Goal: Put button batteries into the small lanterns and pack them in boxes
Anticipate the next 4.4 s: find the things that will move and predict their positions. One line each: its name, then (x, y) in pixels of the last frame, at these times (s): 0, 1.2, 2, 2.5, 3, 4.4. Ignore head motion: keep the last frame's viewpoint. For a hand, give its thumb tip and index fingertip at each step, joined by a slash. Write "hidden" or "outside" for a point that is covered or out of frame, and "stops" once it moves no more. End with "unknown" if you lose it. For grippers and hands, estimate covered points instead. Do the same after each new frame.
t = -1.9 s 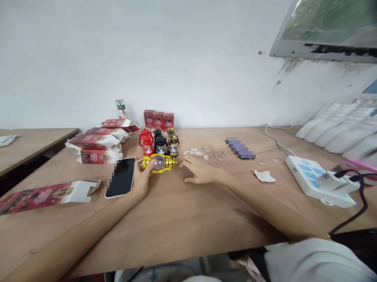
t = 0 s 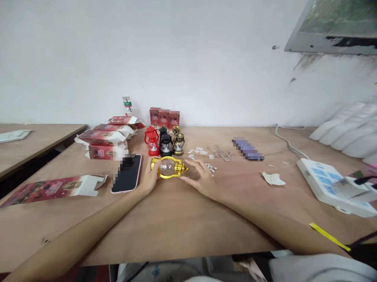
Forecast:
left hand: (162, 160)/(160, 162) (162, 158)/(159, 162) (162, 159)/(160, 163) (162, 158)/(160, 162) (160, 158)/(159, 162) (172, 171)/(160, 165)
right hand: (182, 177)/(184, 160) (181, 179)/(183, 160) (181, 179)/(180, 163) (181, 180)/(180, 165) (180, 181)/(181, 168) (187, 179)/(186, 165)

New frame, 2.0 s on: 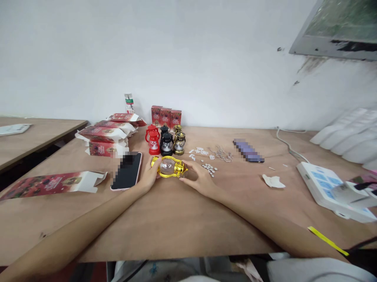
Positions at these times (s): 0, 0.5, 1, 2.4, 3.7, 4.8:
shiny gold lantern: (168, 167) (168, 167) (168, 167) (172, 162) (192, 159) (192, 159)
red printed cardboard box: (52, 184) (52, 184) (52, 184) (52, 184) (122, 169) (157, 175)
left hand: (163, 158)/(160, 161) (163, 156)/(160, 161) (161, 156)/(159, 160) (173, 169)/(160, 164) (137, 180)/(131, 159) (172, 190)/(179, 183)
right hand: (181, 178)/(181, 162) (181, 179)/(181, 165) (180, 181)/(181, 167) (188, 179)/(187, 164) (185, 188)/(183, 182) (183, 183)/(182, 175)

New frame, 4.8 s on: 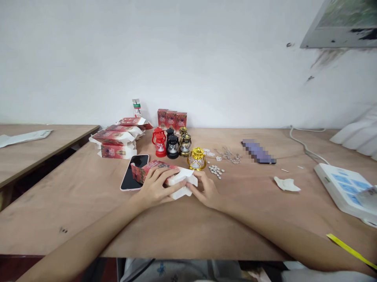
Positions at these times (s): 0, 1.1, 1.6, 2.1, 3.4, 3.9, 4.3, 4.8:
shiny gold lantern: (197, 160) (197, 160) (197, 160) (197, 160) (197, 161) (200, 150) (171, 144) (176, 142)
red printed cardboard box: (163, 175) (159, 178) (166, 183) (178, 166) (174, 166) (166, 166) (169, 171) (170, 171)
left hand: (178, 191)/(186, 184) (179, 192)/(181, 185) (184, 203)/(183, 193) (176, 193)/(162, 160) (177, 182)/(161, 151) (176, 181)/(162, 147) (176, 182)/(165, 157) (178, 184)/(161, 155)
right hand: (189, 184)/(188, 176) (182, 188)/(185, 182) (181, 200)/(177, 176) (181, 196)/(170, 191) (194, 164)/(198, 148) (202, 160)/(198, 137) (174, 140)/(170, 134) (169, 147)/(181, 130)

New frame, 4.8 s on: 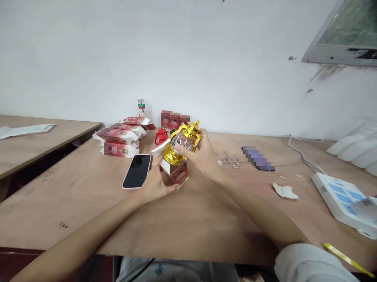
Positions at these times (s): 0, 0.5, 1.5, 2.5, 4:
shiny gold lantern: (183, 143) (180, 150) (180, 169) hidden hidden
red printed cardboard box: (174, 171) (174, 170) (179, 174) (180, 178) (207, 125)
left hand: (179, 185)/(166, 155) (177, 182)/(165, 155) (177, 190)/(166, 156) (177, 189)/(178, 162) (182, 199)/(185, 179)
right hand: (175, 148)/(187, 132) (177, 161)/(178, 136) (178, 167)/(178, 172) (180, 164)/(167, 157) (206, 127)/(212, 113)

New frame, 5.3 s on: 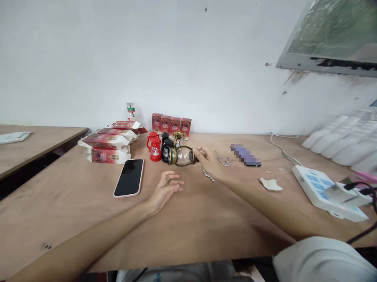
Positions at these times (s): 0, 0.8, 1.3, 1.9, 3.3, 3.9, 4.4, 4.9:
bronze lantern: (182, 156) (163, 175) (160, 173) (159, 172) (169, 178) (163, 172) (166, 176) (169, 180)
left hand: (179, 186)/(175, 176) (173, 178)/(167, 170) (171, 175)/(163, 167) (166, 174)/(162, 165) (169, 182)/(168, 171) (167, 176)/(162, 166) (169, 180)/(166, 169) (173, 185)/(171, 173)
right hand: (193, 150)/(193, 158) (198, 176)/(199, 164) (190, 183)/(186, 172) (176, 175)/(170, 176) (177, 177)/(178, 178) (183, 179)/(178, 178) (181, 181)/(181, 185) (178, 180)/(180, 183)

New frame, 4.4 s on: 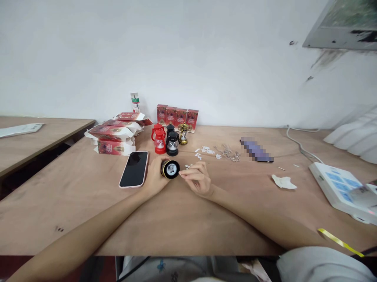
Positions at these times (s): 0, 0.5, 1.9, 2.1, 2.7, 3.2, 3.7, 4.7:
right hand: (184, 174)/(185, 178) (182, 173)/(183, 176) (187, 168)/(183, 166) (186, 168)/(182, 168) (184, 174)/(184, 178) (182, 174)/(184, 177) (179, 179)/(177, 180) (207, 152)/(204, 148)

